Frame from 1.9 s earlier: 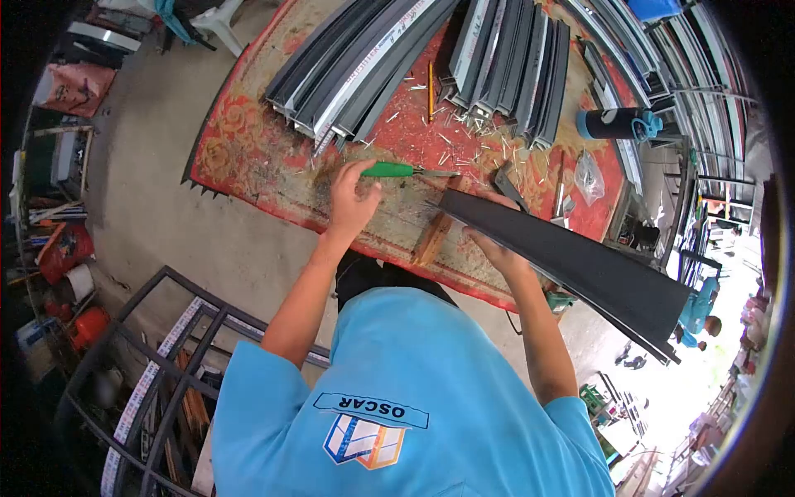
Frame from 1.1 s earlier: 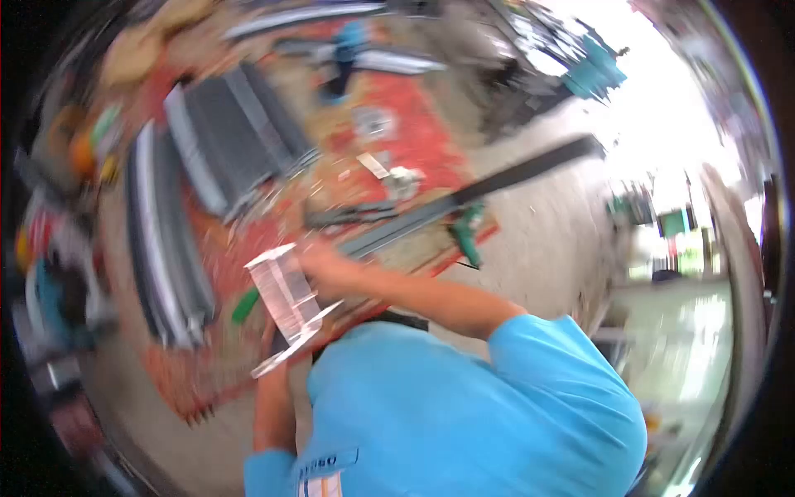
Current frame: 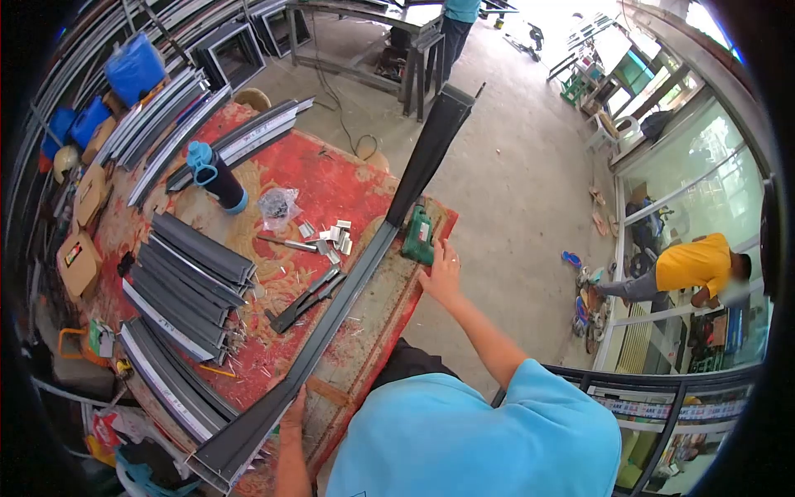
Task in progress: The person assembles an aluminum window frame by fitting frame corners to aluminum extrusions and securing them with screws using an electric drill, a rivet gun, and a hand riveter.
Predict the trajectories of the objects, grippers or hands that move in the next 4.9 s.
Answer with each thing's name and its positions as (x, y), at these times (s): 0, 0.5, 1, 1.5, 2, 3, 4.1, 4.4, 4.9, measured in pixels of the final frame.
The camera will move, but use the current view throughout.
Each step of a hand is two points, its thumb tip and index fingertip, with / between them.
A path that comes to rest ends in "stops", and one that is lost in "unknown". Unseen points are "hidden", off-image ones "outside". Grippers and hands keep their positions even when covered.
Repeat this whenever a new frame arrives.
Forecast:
dark gray aluminum window frame: (348, 296) (348, 292) (346, 294) (335, 308) (345, 305) (350, 285) (341, 288) stops
green electric drill: (419, 236) (420, 230) (450, 287) (358, 330) (316, 328) (308, 328) (308, 333) stops
right hand: (417, 272)/(430, 244) (405, 253)/(433, 219) (445, 300)/(460, 279) (366, 332)/(361, 321) (319, 326)/(323, 325) (308, 324)/(311, 326) (312, 330)/(312, 329) (315, 333)/(311, 329) (320, 335)/(311, 330)

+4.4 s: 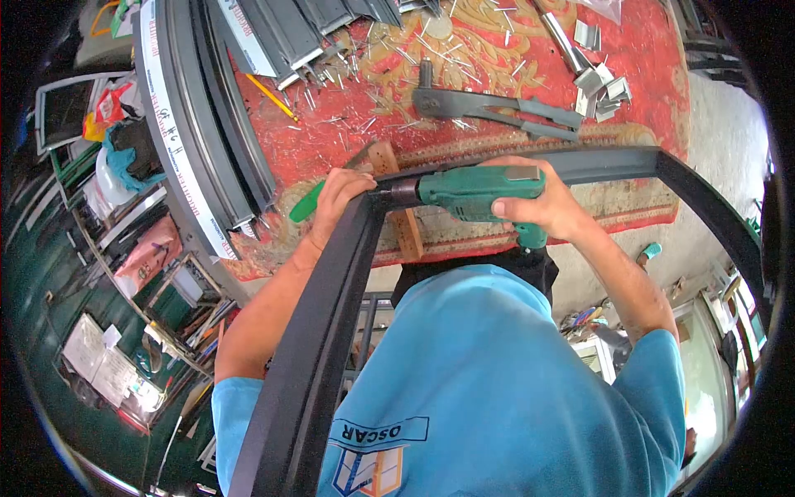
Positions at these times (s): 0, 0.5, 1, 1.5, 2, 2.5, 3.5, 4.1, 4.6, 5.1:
dark gray aluminum window frame: (565, 164) (566, 164) (562, 163) (558, 164) (564, 161) (559, 162) (548, 168) (541, 171) (526, 166) (522, 171)
green electric drill: (478, 190) (476, 192) (465, 190) (469, 189) (471, 185) (470, 180) (645, 218) (637, 185) (641, 200) (641, 207)
left hand: (376, 203)/(373, 183) (375, 201)/(373, 183) (375, 199)/(372, 183) (377, 201)/(374, 181) (379, 201)/(373, 176) (383, 203)/(375, 180) (390, 212)/(373, 186) (391, 220)/(376, 193) (356, 212)/(341, 179) (363, 107)/(360, 85)
right hand: (495, 209)/(481, 173) (495, 216)/(480, 175) (489, 220)/(474, 177) (487, 216)/(476, 177) (487, 210)/(483, 190) (488, 215)/(482, 194) (634, 250)/(671, 256) (626, 216)/(668, 220) (632, 233)/(671, 231) (505, 126)/(500, 88)

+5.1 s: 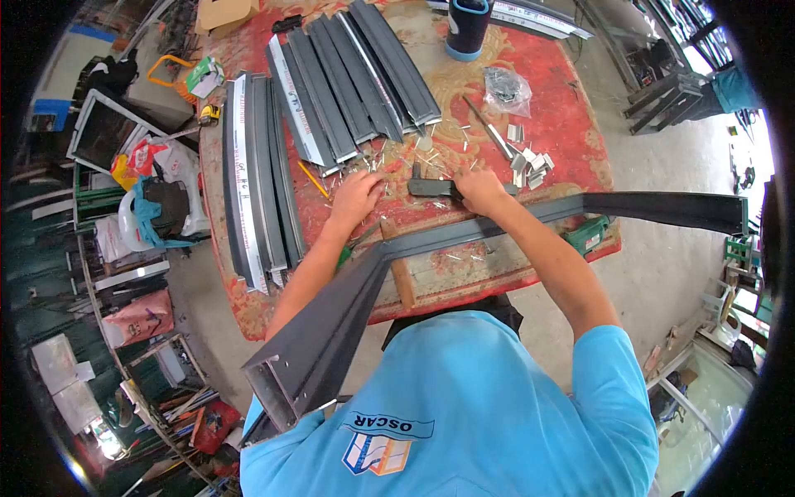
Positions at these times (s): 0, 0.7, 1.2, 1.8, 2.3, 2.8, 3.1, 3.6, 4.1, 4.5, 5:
black hand riveter: (447, 189) (531, 313) (446, 321) (453, 323) (453, 299) (423, 275) stops
left hand: (380, 189)/(379, 176) (330, 211)/(329, 200) (385, 292)/(390, 289) (389, 295)/(397, 290) (398, 291)/(403, 276) (378, 263)/(372, 238) stops
right hand: (466, 201)/(461, 177) (554, 333)/(549, 323) (474, 338)/(452, 312) (461, 344)/(453, 325) (449, 315)/(448, 298) (419, 271)/(426, 286) (415, 275)/(417, 289) (401, 283)/(413, 294) (418, 284)/(424, 295) (406, 276)/(407, 292) (430, 289)/(422, 294)

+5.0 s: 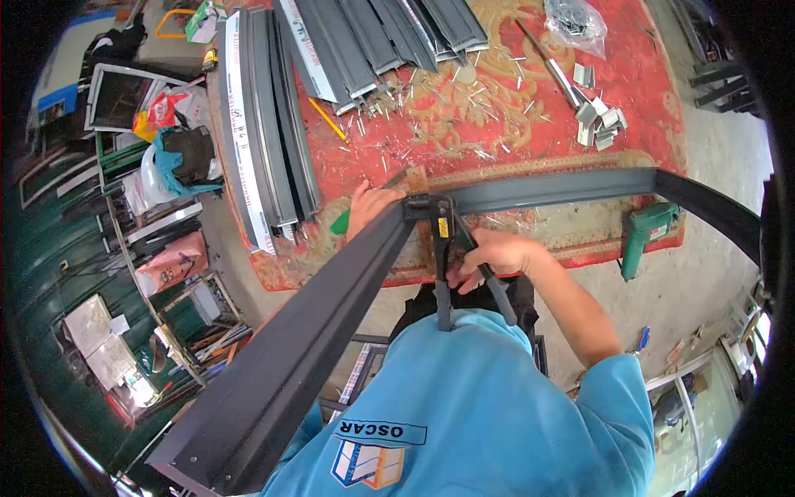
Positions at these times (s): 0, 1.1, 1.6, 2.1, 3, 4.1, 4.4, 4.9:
green electric drill: (646, 229) (646, 229) (646, 229) (646, 229) (652, 220) (500, 231) (495, 227) (496, 226)
black hand riveter: (452, 242) (447, 243) (490, 219) (488, 132) stops
right hand: (460, 266)/(450, 268) (440, 249)/(432, 267) (475, 241)/(487, 241) (497, 144)/(496, 122) (632, 221)/(673, 231) (515, 232)/(511, 220) (510, 221)/(507, 216) (508, 216)/(509, 209)

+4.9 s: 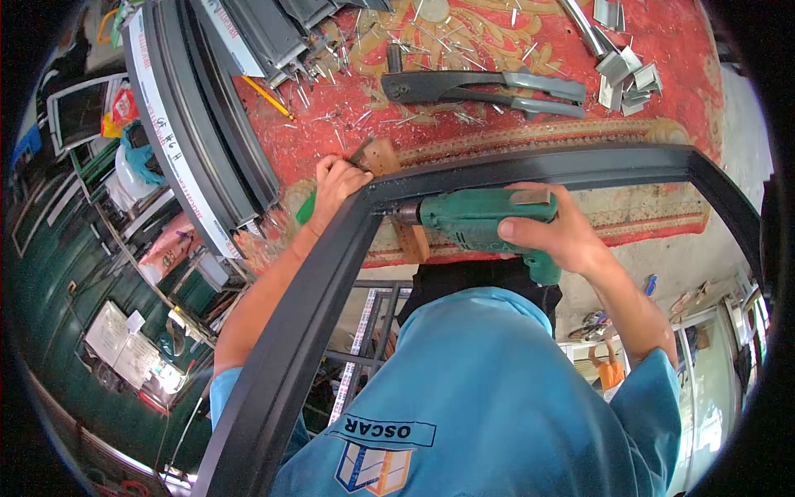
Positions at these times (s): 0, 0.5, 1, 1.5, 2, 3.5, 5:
dark gray aluminum window frame: (534, 166) (532, 166) (533, 162) (534, 161) (534, 161) (557, 154) (547, 155)
green electric drill: (484, 217) (483, 219) (482, 215) (482, 216) (481, 214) (480, 211) (668, 211)
left hand: (371, 194)/(370, 175) (373, 194)/(371, 175) (376, 199)/(370, 174) (378, 204)/(369, 175) (381, 208)/(368, 175) (363, 183)/(360, 176) (369, 225)/(359, 184)
right hand: (497, 227)/(501, 205) (497, 226)/(497, 203) (495, 228)/(496, 200) (499, 233)/(489, 194) (498, 234)/(485, 193) (506, 238)/(501, 200) (638, 223)/(684, 238)

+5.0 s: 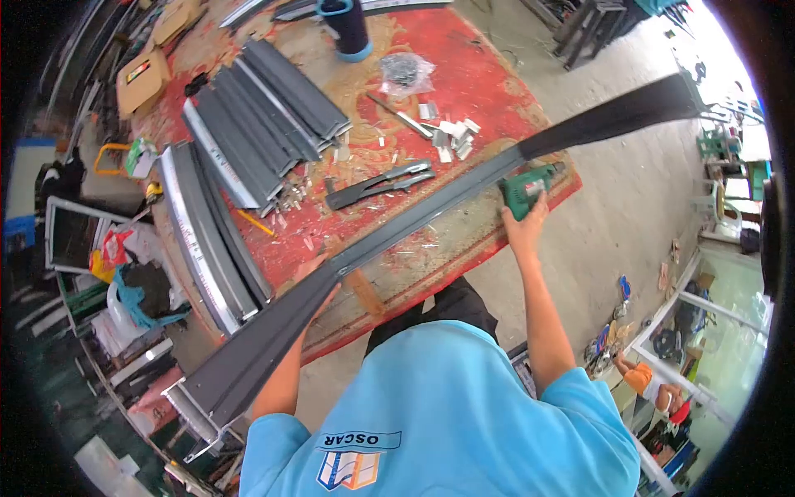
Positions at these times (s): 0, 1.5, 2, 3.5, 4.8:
black hand riveter: (376, 185) (491, 304) (462, 309) (446, 295) (385, 284)
left hand: (336, 285)/(325, 258) (268, 281)/(266, 268) (382, 299)/(385, 292) (369, 280)/(368, 274) (343, 282)/(324, 255)
right hand: (506, 209)/(545, 191) (510, 326)/(512, 313) (484, 333)/(471, 313) (470, 330)/(438, 314) (380, 281)/(382, 288)

